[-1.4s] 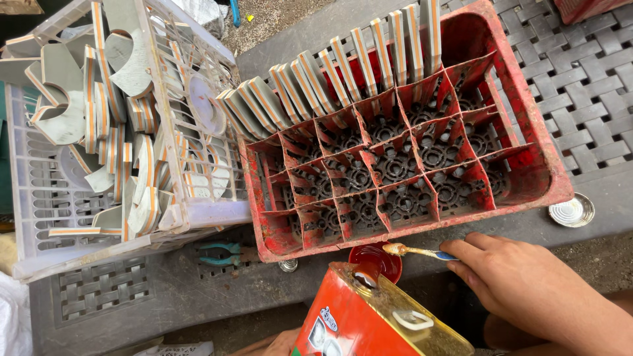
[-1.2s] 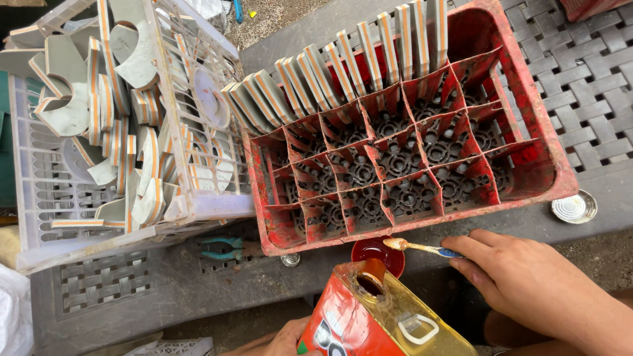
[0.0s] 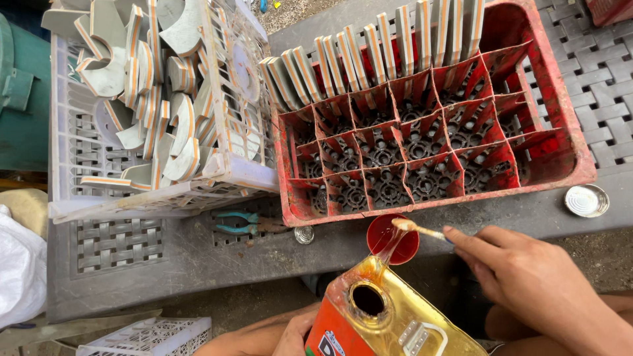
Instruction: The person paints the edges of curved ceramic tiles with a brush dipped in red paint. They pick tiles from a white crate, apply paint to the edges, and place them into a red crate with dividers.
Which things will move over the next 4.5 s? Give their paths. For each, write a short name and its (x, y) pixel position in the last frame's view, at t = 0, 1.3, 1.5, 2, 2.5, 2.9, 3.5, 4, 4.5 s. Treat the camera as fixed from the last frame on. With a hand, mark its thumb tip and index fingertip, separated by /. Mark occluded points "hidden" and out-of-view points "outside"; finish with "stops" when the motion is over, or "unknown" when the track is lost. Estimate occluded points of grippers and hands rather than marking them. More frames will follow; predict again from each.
orange and gold tin can: (388, 318) outside outside outside outside (387, 351) (422, 330) (433, 299) (415, 290)
blue and white toothbrush: (435, 234) (418, 275) (428, 271) (437, 264) (449, 280) (507, 271) (492, 254) (485, 272) (418, 289)
left hand: (332, 350)/(354, 322) outside outside outside outside outside/(312, 325) outside/(347, 305) (410, 319)/(383, 266) (392, 313)/(371, 260)
right hand: (469, 262)/(451, 234) (469, 287)/(452, 257) (475, 290)/(464, 262) (480, 284)/(470, 255) (479, 297)/(473, 271) (542, 285)/(536, 253) (505, 280)/(506, 268) (484, 290)/(490, 282) (432, 302)/(433, 294)

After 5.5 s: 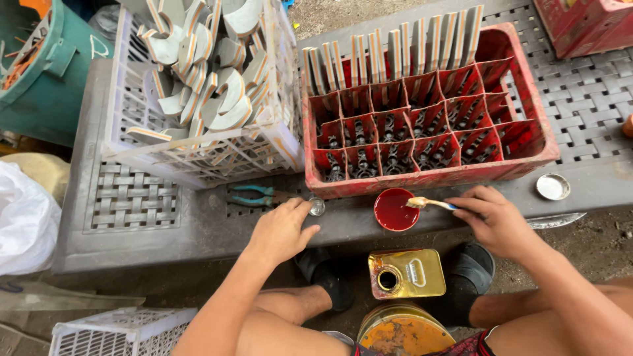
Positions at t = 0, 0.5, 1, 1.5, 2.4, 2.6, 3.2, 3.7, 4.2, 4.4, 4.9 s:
orange and gold tin can: (407, 274) (407, 274) (407, 274) (407, 274) (407, 267) (402, 267) (390, 268) (389, 268) (389, 262) (388, 263) (396, 274)
small metal inner seal: (316, 207) (314, 206) (320, 218) (388, 274) (386, 273) (385, 271) hidden hidden hidden hidden hidden
round metal can cap: (553, 187) (553, 187) (552, 189) (505, 234) (456, 254) (418, 267) (381, 276) (382, 275) (381, 271) (383, 273) (380, 281)
left hand: (317, 229)/(310, 205) (318, 229)/(310, 204) (324, 232)/(319, 204) (391, 287)/(388, 267) (389, 274)/(368, 251) (388, 271)/(364, 246) (376, 276)/(353, 272) (376, 273)/(360, 270) (374, 264)/(363, 269) (376, 266)/(370, 274) (325, 256)/(316, 261)
right hand: (459, 214)/(452, 201) (493, 208)/(500, 191) (536, 200)/(564, 172) (497, 246)/(506, 213) (449, 274)/(442, 240) (420, 283)/(414, 258) (390, 293)/(389, 280) (386, 275)/(396, 249) (382, 268)/(400, 240) (384, 268)/(403, 240) (448, 235)/(458, 226)

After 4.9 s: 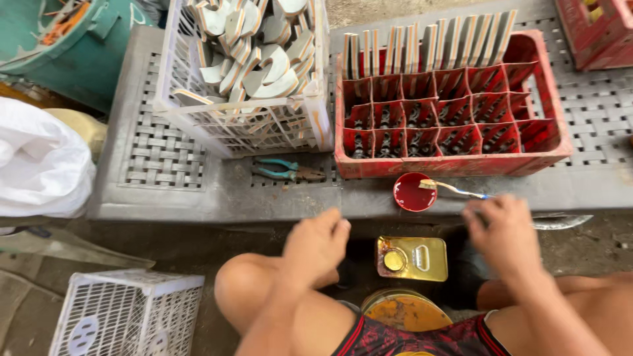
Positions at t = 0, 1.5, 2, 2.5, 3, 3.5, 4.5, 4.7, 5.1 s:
blue and white toothbrush: (455, 190) (451, 204) (448, 223) (453, 224) (442, 214) (451, 225) (459, 220) (457, 214) (458, 209)
curved grey tile: (293, 5) (293, 5) outside outside (324, 130) (417, 164) (316, 187) (322, 189) (344, 199)
left hand: (348, 227)/(337, 232) (258, 112)/(251, 109) (284, 33)/(273, 9) outside (333, 150)/(346, 154) (388, 96)/(406, 106) (370, 214)/(359, 198) (351, 213)/(339, 190) (316, 216)/(328, 199)
right hand: (461, 222)/(471, 214) (464, 215)/(463, 195) (457, 233)/(460, 218) (464, 235)/(463, 217) (450, 223)/(450, 204) (471, 222)/(468, 203) (467, 229)/(468, 215) (467, 225)/(465, 210) (466, 221)/(464, 204)

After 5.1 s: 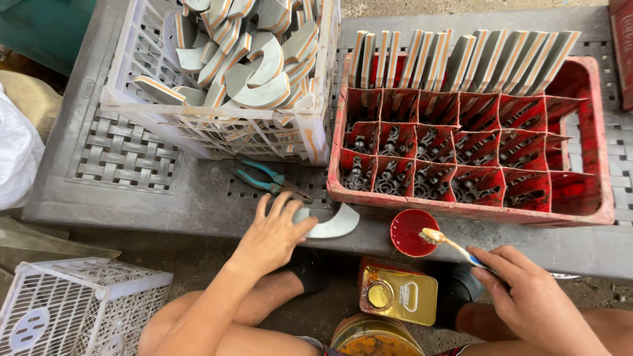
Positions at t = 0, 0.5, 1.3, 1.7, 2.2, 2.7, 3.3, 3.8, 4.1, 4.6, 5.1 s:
blue and white toothbrush: (463, 252) (463, 254) (510, 212) outside (451, 164) (459, 157) (433, 177) (478, 150) (461, 147) (447, 196) (464, 192)
curved grey tile: (331, 226) (317, 241) (320, 144) (360, 137) (393, 160) (394, 160) (395, 159) (383, 157) (388, 160) (407, 170) (419, 179)
left hand: (296, 239)/(313, 221) (297, 261)/(292, 248) (322, 189)/(319, 176) (366, 180)/(363, 171) (396, 202)/(394, 196) (398, 203)/(395, 197) (398, 206)/(394, 200) (395, 207)/(389, 200) (397, 210)/(392, 204) (401, 212)/(400, 202) (412, 218)/(412, 207)
right hand: (473, 273)/(472, 249) (474, 273)/(472, 247) (533, 242)/(532, 218) (542, 206)/(543, 180) (460, 185)/(463, 160) (468, 180)/(470, 160) (456, 182)/(463, 157) (470, 183)/(479, 163) (464, 177)/(472, 153) (475, 210)/(465, 188) (497, 216)/(476, 192)

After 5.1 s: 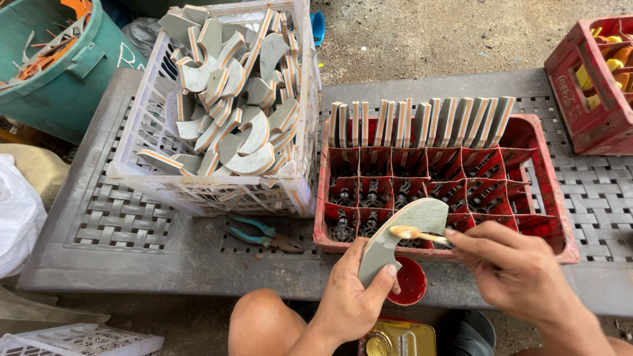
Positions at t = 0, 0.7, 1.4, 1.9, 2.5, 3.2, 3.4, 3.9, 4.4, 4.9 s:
blue and white toothbrush: (437, 238) (423, 247) (432, 214) (407, 231) (435, 283) (438, 291) (453, 287) (491, 289) (477, 280) (538, 267)
curved grey tile: (394, 230) (401, 233) (379, 221) (375, 218) (338, 212) (343, 226) (347, 225) (356, 226) (366, 227) (380, 236)
left hand: (392, 266)/(391, 255) (394, 268)/(392, 256) (385, 259)/(380, 248) (381, 261)/(375, 253) (330, 248)/(318, 222) (336, 258)/(325, 232) (338, 259)/(329, 233) (348, 260)/(337, 233) (361, 264)/(345, 237) (370, 273)/(357, 241)
right hand: (470, 259)/(447, 238) (465, 260)/(440, 235) (442, 245)/(434, 225) (427, 237)/(429, 216) (460, 298)/(442, 275) (461, 307)/(451, 283) (467, 308)/(460, 282) (507, 307)/(505, 283) (495, 308)/(488, 282) (529, 284)/(514, 269)

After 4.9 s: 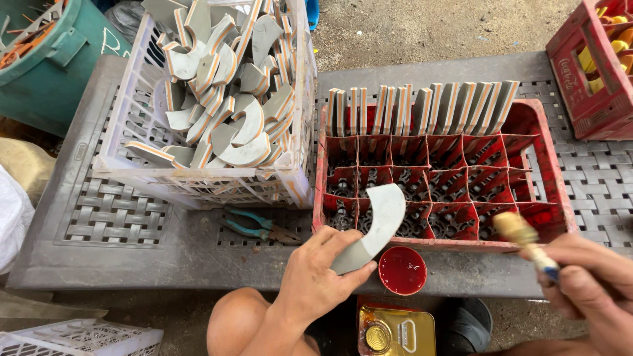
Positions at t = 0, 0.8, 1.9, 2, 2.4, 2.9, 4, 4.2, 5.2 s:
blue and white toothbrush: (542, 259) (441, 247) (464, 231) (449, 246) (426, 264) (445, 260) (480, 235) (495, 194) (433, 236)
curved grey tile: (381, 229) (398, 242) (404, 252) (398, 243) (396, 237) (399, 240) (398, 241) (410, 251) (390, 221)
left hand: (370, 268)/(357, 235) (370, 279)/(372, 243) (370, 286)/(374, 251) (371, 280)/(374, 244) (373, 276)/(372, 242) (373, 276)/(373, 243) (368, 278)/(372, 241) (373, 282)/(373, 247) (396, 269)/(388, 252)
right hand: (533, 277)/(518, 262) (464, 261)/(450, 238) (487, 250)/(477, 228) (471, 266)/(460, 245) (458, 277)/(443, 254) (459, 275)/(445, 252) (485, 248)/(479, 225) (503, 219)/(504, 199) (455, 255)/(442, 235)

